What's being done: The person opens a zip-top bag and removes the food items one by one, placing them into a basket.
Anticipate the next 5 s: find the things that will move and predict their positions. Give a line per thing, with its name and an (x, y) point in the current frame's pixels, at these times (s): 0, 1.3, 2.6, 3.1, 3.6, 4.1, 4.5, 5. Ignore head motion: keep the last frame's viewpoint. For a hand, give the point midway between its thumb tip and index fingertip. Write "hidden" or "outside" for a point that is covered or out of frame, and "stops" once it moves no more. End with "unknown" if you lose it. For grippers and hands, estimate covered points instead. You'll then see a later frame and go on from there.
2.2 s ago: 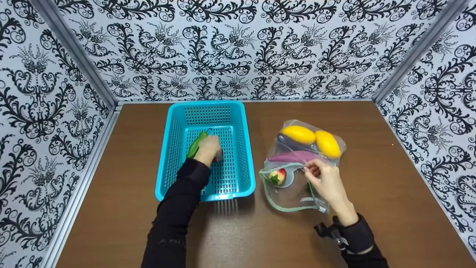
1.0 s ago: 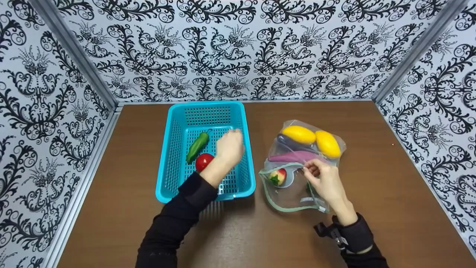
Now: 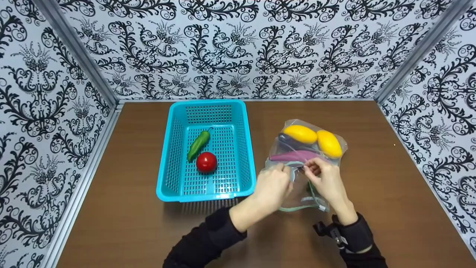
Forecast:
red and cream strawberry: hidden hidden hidden (288, 169) (250, 133) hidden hidden hidden
left hand: (290, 180) (285, 175) (290, 184) (281, 174) (248, 138) (229, 135) (221, 140) (223, 142)

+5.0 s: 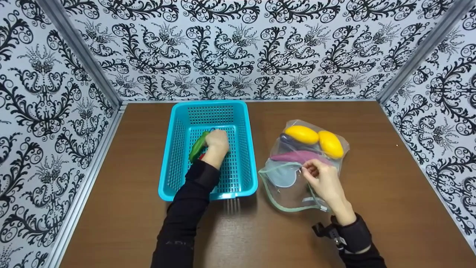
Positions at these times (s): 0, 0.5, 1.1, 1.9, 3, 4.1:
magenta sweet potato: (298, 157) (298, 157) (298, 157) (298, 157) (300, 157) (305, 166)
left hand: (224, 142) (241, 140) (270, 157) (300, 196) (292, 164) (296, 186)

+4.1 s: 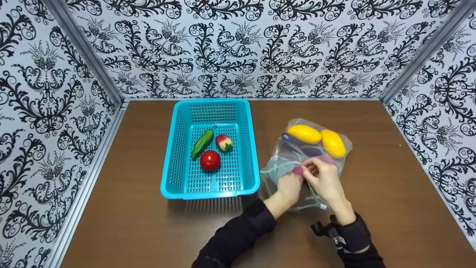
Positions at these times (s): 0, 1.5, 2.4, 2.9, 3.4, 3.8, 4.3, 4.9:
magenta sweet potato: (308, 165) (295, 180) (246, 127) (227, 119) (212, 124) (212, 127) (218, 137) (214, 139)
left hand: (298, 185) (283, 187) (236, 136) (219, 130) (203, 129) (202, 135) (207, 134) (240, 131)

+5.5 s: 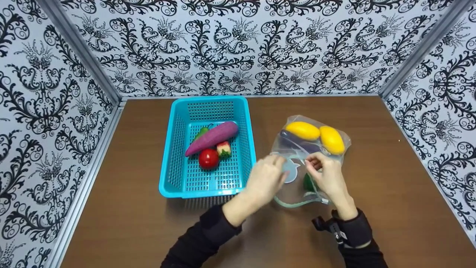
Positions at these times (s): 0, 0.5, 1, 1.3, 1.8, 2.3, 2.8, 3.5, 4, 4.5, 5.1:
dark green avocado: (310, 182) (310, 182) (304, 175) (300, 170) (295, 165) (294, 166) (292, 166) (290, 182) (288, 196) (264, 170) (234, 154)
left hand: (288, 169) (305, 188) (313, 187) (314, 180) (307, 170) (299, 168) (300, 171) (293, 194) (288, 202) (267, 173) (239, 154)

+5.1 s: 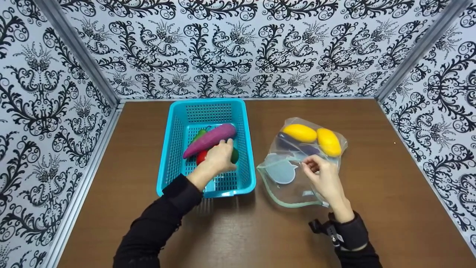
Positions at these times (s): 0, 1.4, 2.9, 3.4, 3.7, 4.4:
dark green avocado: (232, 156) hidden (225, 182) stops
dark purple eggplant: (298, 144) (298, 144) (298, 144) (298, 144) (298, 144) (302, 155)
left hand: (236, 156) (250, 166) unknown
right hand: (305, 167) (303, 166) (301, 169) (299, 170) (299, 173) (299, 186)

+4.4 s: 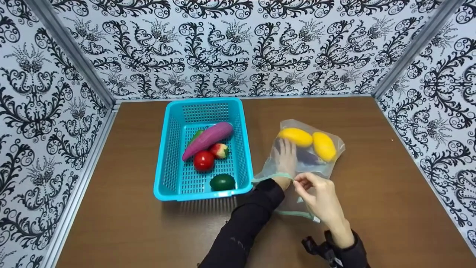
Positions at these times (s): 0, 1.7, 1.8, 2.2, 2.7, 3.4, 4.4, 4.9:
dark purple eggplant: (300, 154) hidden hidden (285, 196) (263, 199) (195, 134) (183, 148) (188, 145)

